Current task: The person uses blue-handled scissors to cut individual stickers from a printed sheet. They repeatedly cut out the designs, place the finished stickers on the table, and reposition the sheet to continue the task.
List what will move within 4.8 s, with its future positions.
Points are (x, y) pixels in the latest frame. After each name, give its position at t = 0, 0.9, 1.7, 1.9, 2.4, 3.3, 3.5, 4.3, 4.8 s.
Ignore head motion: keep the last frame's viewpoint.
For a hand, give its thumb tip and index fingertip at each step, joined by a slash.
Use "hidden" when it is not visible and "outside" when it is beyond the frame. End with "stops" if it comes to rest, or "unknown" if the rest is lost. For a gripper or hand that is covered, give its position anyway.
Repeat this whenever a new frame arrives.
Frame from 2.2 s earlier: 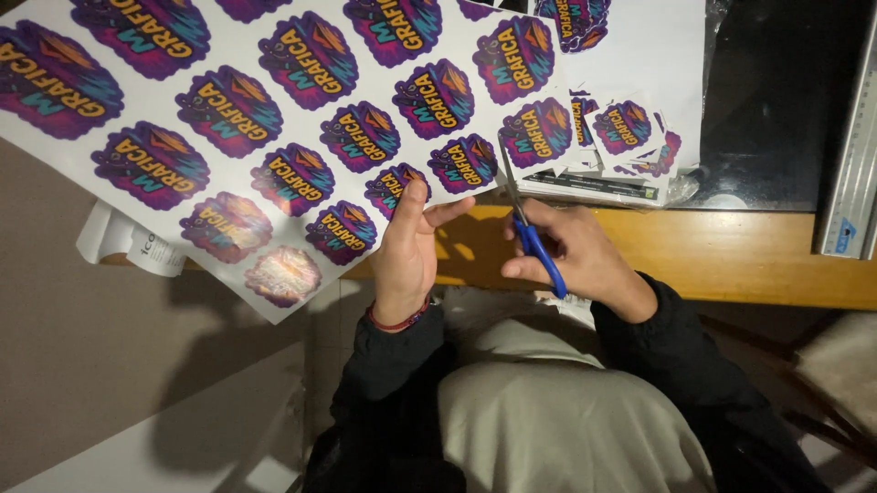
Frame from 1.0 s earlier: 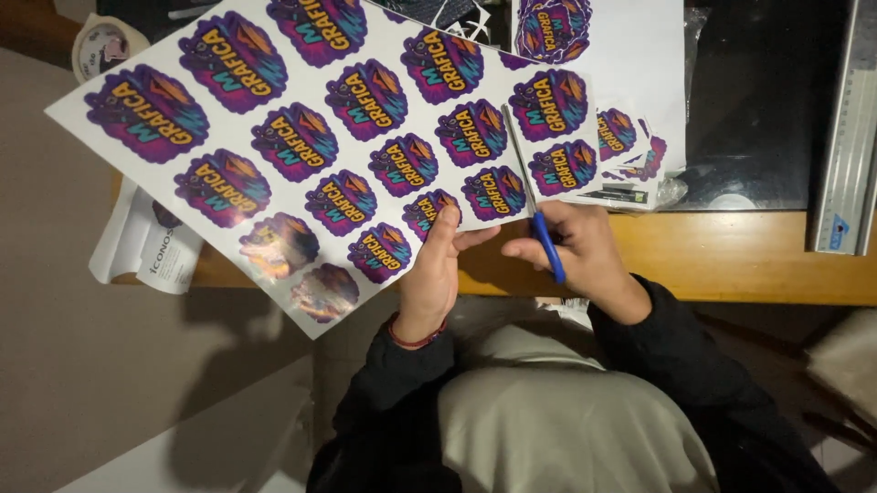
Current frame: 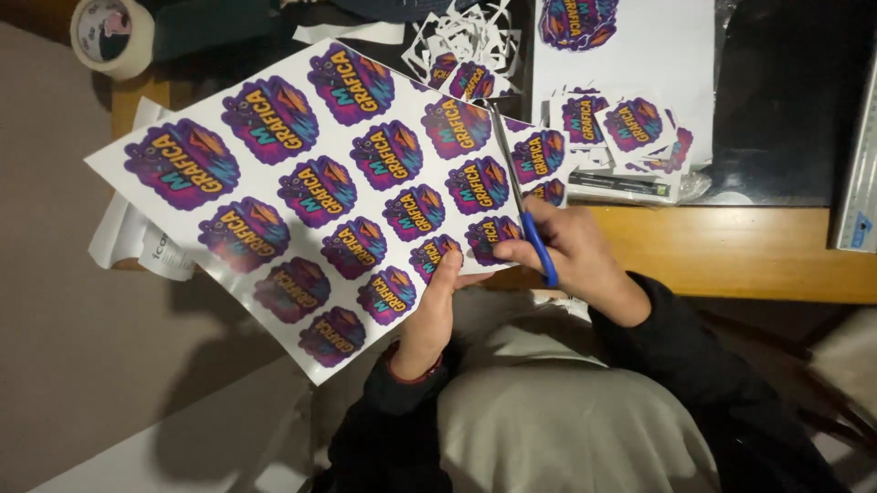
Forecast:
blue-handled scissors: (525, 212) (605, 200) (649, 213) (581, 208) (505, 186) (520, 170) (564, 166) (810, 153) (663, 207)
large printed sticker sheet: (336, 199) (373, 177) stops
short sticker strip, trimmed to one sticker: (540, 164) (540, 164) (537, 186) (483, 199) (411, 182) (421, 132) (466, 102) (687, 88) (659, 103)
left hand: (450, 248)/(460, 222) (356, 247)/(409, 270) (496, 199)/(479, 203) (444, 182)/(443, 181) (413, 148)/(381, 150) (418, 105)/(385, 123) (446, 86)/(423, 116) (609, 100)/(604, 116) (621, 115)/(617, 142)
right hand: (497, 250)/(526, 244) (585, 229)/(562, 218) (607, 255)/(610, 231) (560, 256)/(573, 222) (485, 234)/(501, 214) (495, 208)/(510, 206) (524, 200)/(536, 174) (710, 173)/(763, 133) (629, 244)/(640, 225)

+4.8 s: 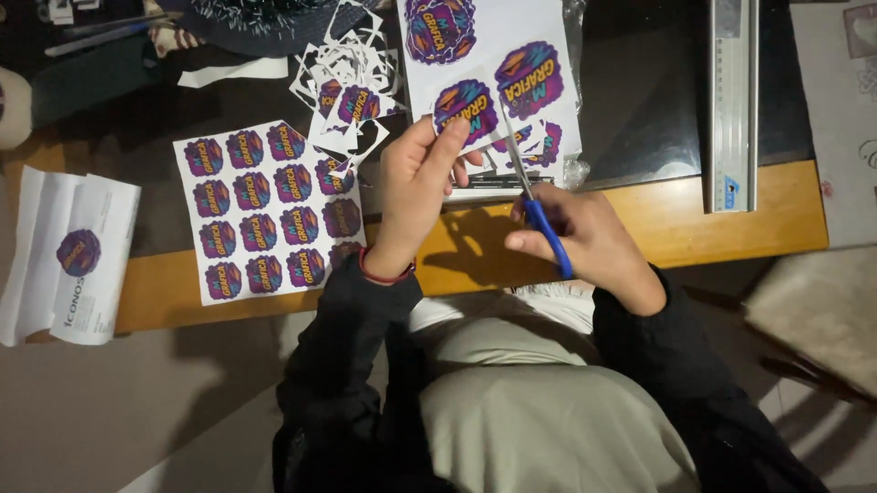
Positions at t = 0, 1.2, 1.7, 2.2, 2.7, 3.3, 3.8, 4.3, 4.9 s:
blue-handled scissors: (530, 200) (531, 195) (517, 207) (582, 181) (602, 193) (590, 191) (504, 225) (488, 240) (442, 275)
large printed sticker sheet: (271, 208) (271, 208) (271, 208) (271, 208) (271, 208) (271, 208) (271, 208) (251, 226) (214, 130)
short sticker strip, trimmed to one sticker: (466, 112) (470, 126) (444, 132) hidden hidden (465, 127) stops
single purple sticker: (529, 79) (503, 87) (503, 87) (503, 87) (534, 42) (485, 78) stops
left hand: (459, 123)/(470, 147) (466, 135)/(479, 152) (435, 138)/(444, 162) (501, 125)/(469, 73) (518, 68)/(513, 47) (341, 189)/(314, 163) (235, 306)/(215, 320) (208, 321)/(216, 310) (187, 282)/(169, 274)
right hand: (504, 240)/(517, 219) (505, 230)/(521, 229) (498, 240)/(513, 238) (551, 211)/(557, 215) (568, 226)/(573, 220) (556, 219)/(563, 216) (478, 259)/(486, 243) (468, 277)/(471, 258) (434, 316)/(443, 283)

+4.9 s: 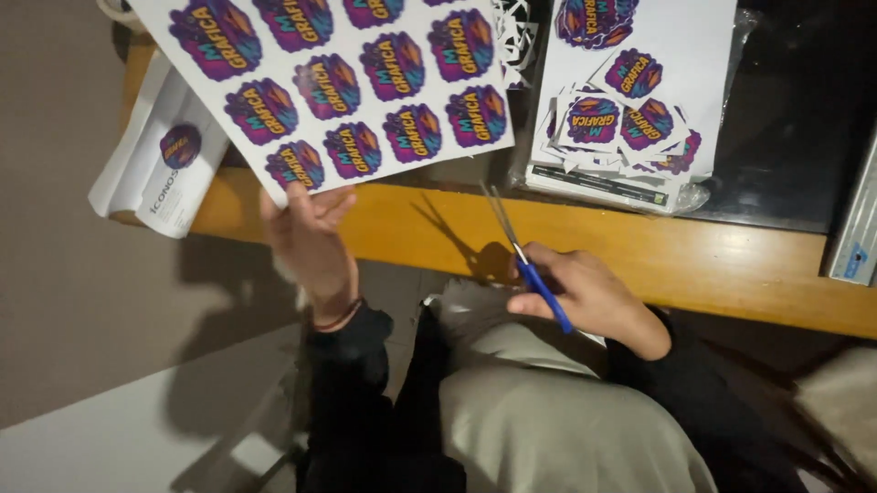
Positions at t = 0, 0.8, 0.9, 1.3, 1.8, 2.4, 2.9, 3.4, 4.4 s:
blue-handled scissors: (525, 264) (541, 222) (542, 221) (548, 222) (558, 216) (556, 208) (568, 238) (566, 242) (599, 198)
large printed sticker sheet: (349, 62) (360, 69) (368, 70) (372, 72) (408, 78) (405, 81) (416, 107) (403, 96) (465, 102)
left hand: (278, 203)/(264, 192) (348, 217)/(315, 187) (350, 217)/(315, 188) (357, 220)/(320, 191) (372, 223)/(357, 193) (373, 236)/(369, 212) (336, 237)/(324, 200) (343, 227)/(337, 190) (421, 237)/(426, 212)
right hand: (508, 302)/(521, 272) (516, 267)/(530, 238) (517, 269)/(531, 237) (520, 264)/(535, 238) (522, 254)/(539, 230) (527, 243)/(553, 233) (550, 290)/(567, 292) (540, 282)/(558, 275) (553, 233)/(591, 225)

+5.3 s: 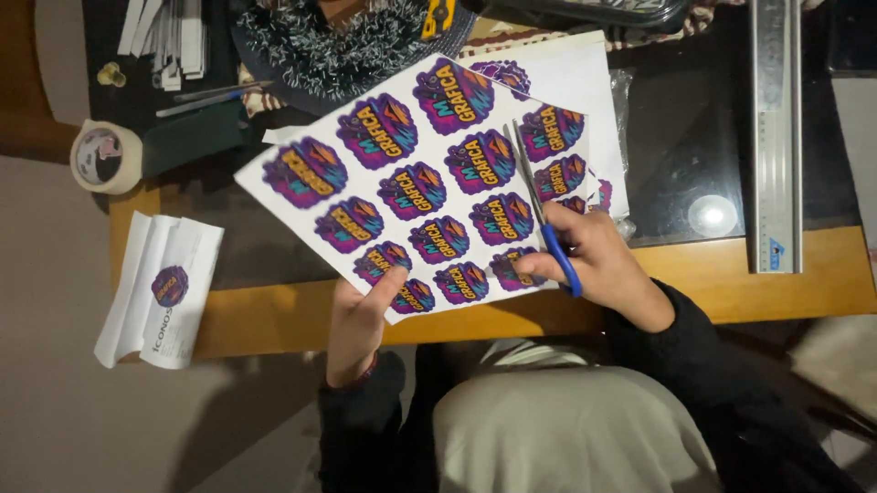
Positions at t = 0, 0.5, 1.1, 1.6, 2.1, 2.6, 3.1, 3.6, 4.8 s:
blue-handled scissors: (544, 225) (536, 223) (473, 235) (454, 218) (474, 227) (537, 263) (528, 271) (531, 266) (529, 254)
large printed sticker sheet: (418, 192) (423, 227) (382, 261) (368, 248) (336, 229) (343, 200) (377, 188) (383, 190) (414, 216)
sticker strip with angled end: (556, 157) (548, 167) (485, 202) (455, 284) stops
left hand: (406, 278)/(399, 244) (414, 289)/(411, 262) (370, 315)/(359, 270) (359, 299)/(348, 257) (318, 273)/(322, 277) (277, 212)/(285, 211) (310, 191)/(316, 182) (308, 188)/(316, 176) (344, 207)/(346, 208)
right hand: (514, 265)/(545, 250) (507, 263)/(542, 249) (452, 274)/(476, 257) (438, 252)/(461, 250) (458, 259)/(460, 248) (524, 314)/(535, 276) (517, 319)/(526, 288) (520, 315)/(528, 288) (513, 300)/(526, 275)

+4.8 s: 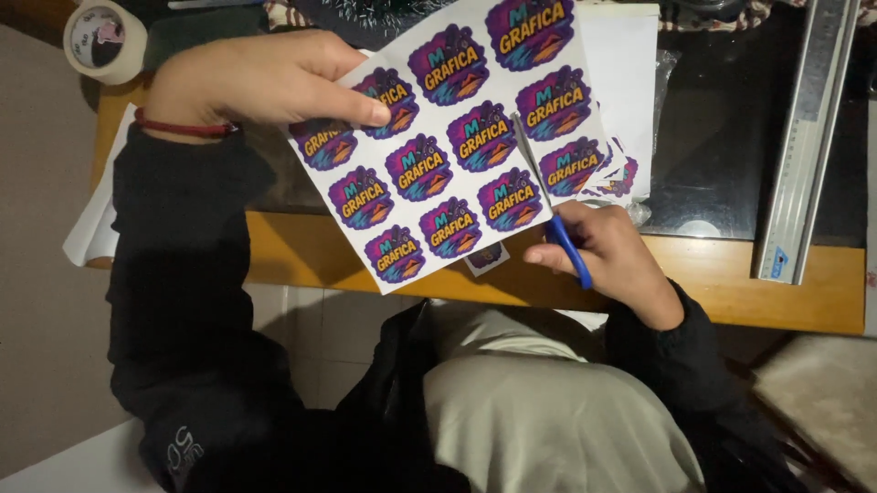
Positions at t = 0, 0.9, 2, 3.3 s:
blue-handled scissors: (554, 216) (552, 205) (529, 221) (480, 257)
large printed sticker sheet: (449, 148) (451, 173) (425, 247) (355, 163)
rectangular three-sticker strip: (555, 103) (561, 114) (540, 151) (455, 232)
left hand: (380, 119)/(378, 126) (409, 127)/(401, 150) (416, 195)/(416, 214) (316, 121)/(332, 116)
right hand: (529, 260)/(544, 239) (527, 252)/(545, 237) (506, 266)/(508, 233) (473, 306)/(485, 277)

